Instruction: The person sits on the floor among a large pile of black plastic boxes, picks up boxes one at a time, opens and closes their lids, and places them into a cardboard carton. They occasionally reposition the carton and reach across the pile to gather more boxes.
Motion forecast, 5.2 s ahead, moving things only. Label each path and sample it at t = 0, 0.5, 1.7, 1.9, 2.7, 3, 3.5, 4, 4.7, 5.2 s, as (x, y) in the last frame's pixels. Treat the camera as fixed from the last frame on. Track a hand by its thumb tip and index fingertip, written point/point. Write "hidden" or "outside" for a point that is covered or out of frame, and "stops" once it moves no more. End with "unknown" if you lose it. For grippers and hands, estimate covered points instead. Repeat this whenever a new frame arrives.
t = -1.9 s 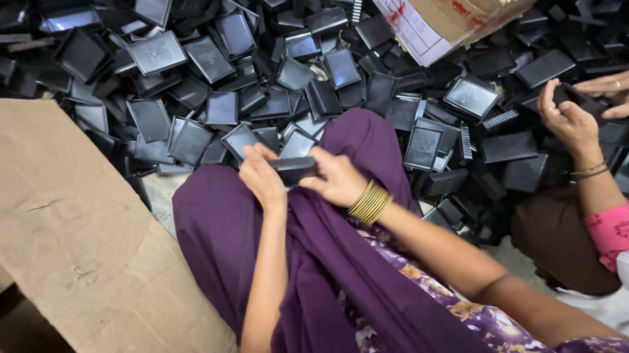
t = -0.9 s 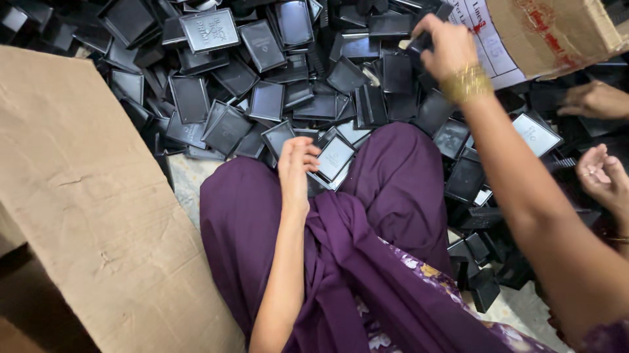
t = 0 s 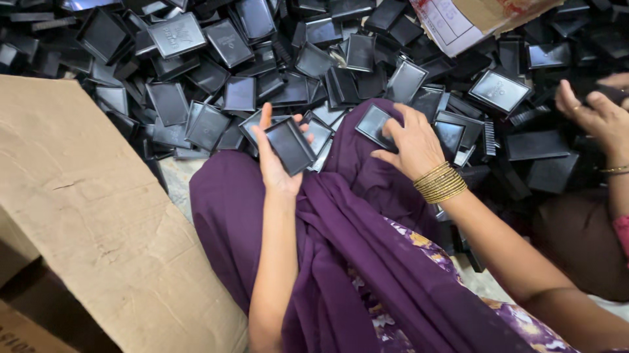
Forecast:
black plastic box base: (290, 145) (301, 142) (305, 160) (311, 163) hidden hidden hidden hidden hidden hidden
black plastic box lid: (378, 126) (310, 137) (306, 155) (311, 159) hidden hidden hidden hidden hidden hidden
black plastic box base: hidden hidden hidden hidden (178, 34) (206, 35) (233, 133) (256, 128) (271, 130) (273, 133)
black plastic box lid: hidden hidden hidden hidden (309, 136) (309, 136) (279, 128) (271, 122) (278, 128) (278, 131)
left hand: (252, 128)/(265, 105) (275, 127)/(280, 100) (259, 136)/(282, 147) (268, 136)/(288, 143) (226, 144)/(245, 133) (211, 149)/(221, 132) (209, 140)/(209, 113) (242, 125)/(250, 102) (253, 125)/(259, 102) (252, 126)/(257, 104)
right hand: (375, 153)/(389, 129) (308, 164)/(310, 117) (314, 177)/(315, 153) (317, 180)/(320, 160) (198, 39)/(152, 15) (220, 61)/(216, 26) (278, 139)/(285, 127) (281, 149)/(291, 131) (288, 149)/(284, 101) (287, 155)/(279, 103)

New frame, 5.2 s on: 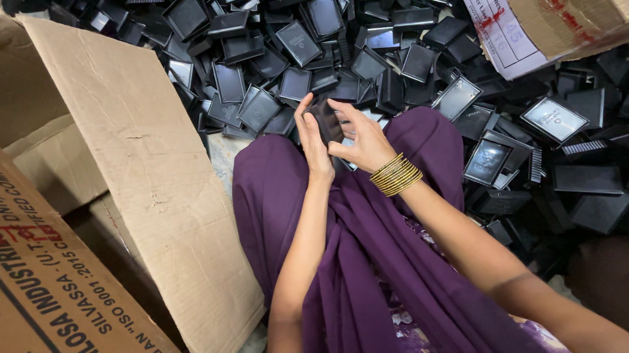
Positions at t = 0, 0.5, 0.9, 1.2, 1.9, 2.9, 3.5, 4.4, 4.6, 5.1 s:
black plastic box base: (321, 125) (323, 128) (324, 129) (320, 151) (490, 26) hidden hidden hidden hidden hidden
black plastic box lid: (329, 122) (329, 125) (327, 126) (322, 146) (491, 22) hidden hidden hidden hidden hidden
black plastic box base: hidden hidden hidden hidden hidden (395, 24) (392, 70) (348, 138) (352, 134) (354, 134)
black plastic box lid: hidden hidden hidden hidden hidden hidden hidden (429, 126) (379, 117) (359, 132)
left hand: (304, 115)/(311, 96) (303, 119)/(319, 102) (290, 120)/(304, 100) (276, 128)/(301, 141) (308, 120)/(315, 112) (302, 125)/(310, 123) (302, 117)/(320, 116) (327, 118)/(348, 105) (334, 117)/(347, 99) (332, 122)/(346, 102)
right hand: (331, 148)/(332, 98) (330, 148)/(329, 99) (331, 152)/(333, 108) (333, 168)/(331, 141) (479, 73)/(470, 59) (403, 18)/(399, 2) (397, 69)/(404, 66) (424, 151)/(438, 125) (379, 146)/(391, 106) (356, 154)/(372, 111)

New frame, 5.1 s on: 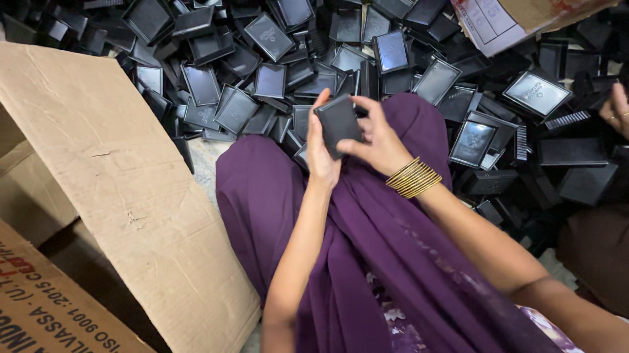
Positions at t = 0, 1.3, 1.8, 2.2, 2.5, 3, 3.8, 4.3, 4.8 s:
black plastic box base: hidden hidden (388, 14) (307, 132) (269, 132) (296, 132) (321, 127) (325, 147) (440, 27)
black plastic box lid: hidden hidden hidden hidden (313, 104) (405, 124) (328, 123) (327, 142) (441, 24)
left hand: (311, 116)/(324, 93) (285, 120)/(291, 117) (276, 121)/(283, 117) (273, 110)/(297, 97) (229, 129)/(248, 105) (261, 116)/(287, 98) (297, 115)/(315, 98) (282, 119)/(303, 134) (268, 124)/(287, 109)

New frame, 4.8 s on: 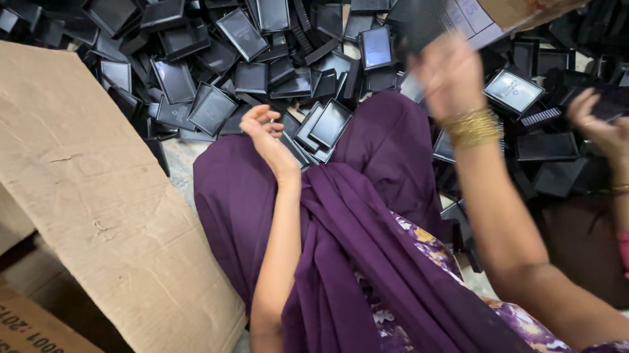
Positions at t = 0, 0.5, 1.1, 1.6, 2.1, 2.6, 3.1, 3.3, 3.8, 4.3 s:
black plastic box base: hidden (322, 107) (282, 121) (290, 119) (302, 120) (309, 141) (405, 26) hidden hidden hidden
black plastic box lid: hidden hidden (371, 45) (345, 65) (306, 117) (310, 135) (407, 23) hidden hidden hidden
black plastic box base: hidden hidden hidden hidden hidden hidden hidden hidden (287, 112) (260, 124)
left hand: (248, 123)/(268, 108) (278, 111)/(263, 102) (248, 115)/(264, 91) (260, 109)/(277, 89) (276, 109)/(291, 87) (268, 117)/(281, 126) (267, 116)/(274, 103) (257, 116)/(261, 105) (256, 113)/(264, 102) (222, 119)/(234, 89)
right hand: (424, 58)/(422, 50) (334, 93)/(331, 87) (363, 62)/(386, 29) (328, 98)/(340, 54) (304, 146)/(301, 87) (317, 153)/(320, 133) (431, 53)/(409, 45) (416, 25)/(407, 5) (313, 122)/(304, 103) (334, 129)/(320, 109)

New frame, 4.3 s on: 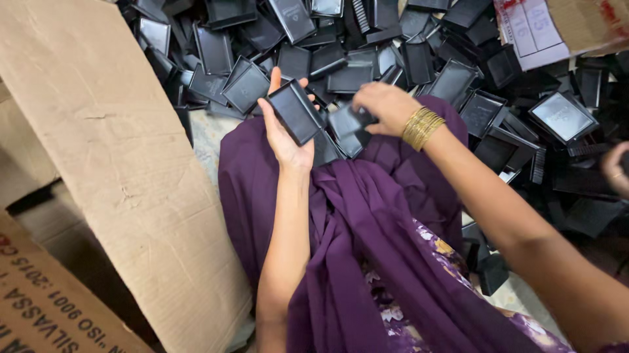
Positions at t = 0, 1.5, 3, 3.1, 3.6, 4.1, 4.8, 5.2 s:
black plastic box base: (295, 112) (347, 134) hidden hidden hidden hidden hidden hidden
black plastic box base: hidden hidden (323, 93) (319, 117) (302, 108) (316, 110) (333, 114) (327, 149)
black plastic box lid: hidden hidden hidden hidden (350, 127) (385, 124) (337, 111) (329, 144)
left hand: (258, 101)/(274, 70) (298, 103)/(312, 103) (279, 96)/(312, 81) (300, 96)/(321, 83) (276, 93)/(286, 73) (289, 94)/(308, 71) (303, 97)/(319, 75) (284, 108)/(308, 132)
right hand: (367, 127)/(357, 105) (365, 140)/(368, 122) (331, 91)/(326, 79) (336, 96)/(330, 84) (363, 127)/(355, 119) (384, 149)/(390, 120) (340, 138)/(349, 80) (334, 166)/(336, 143)

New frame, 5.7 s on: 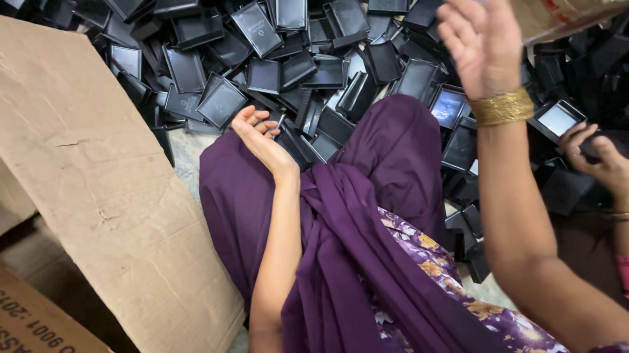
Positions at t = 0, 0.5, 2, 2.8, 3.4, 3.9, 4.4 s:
black plastic box base: hidden (302, 103) (325, 163) (324, 175) hidden hidden hidden
black plastic box lid: hidden (377, 51) (332, 160) (327, 169) hidden hidden hidden
left hand: (238, 123)/(254, 107) (310, 115)/(290, 95) (292, 143)/(302, 118) (292, 143)/(306, 154) (247, 135)/(260, 124) (277, 79)/(278, 83) (261, 83)/(269, 88)
right hand: (467, 20)/(453, 5) (390, 62)/(392, 60) (335, 189)/(336, 142) (333, 193)/(335, 167) (474, 42)/(467, 21) (327, 16)/outside (329, 33)/(313, 1)

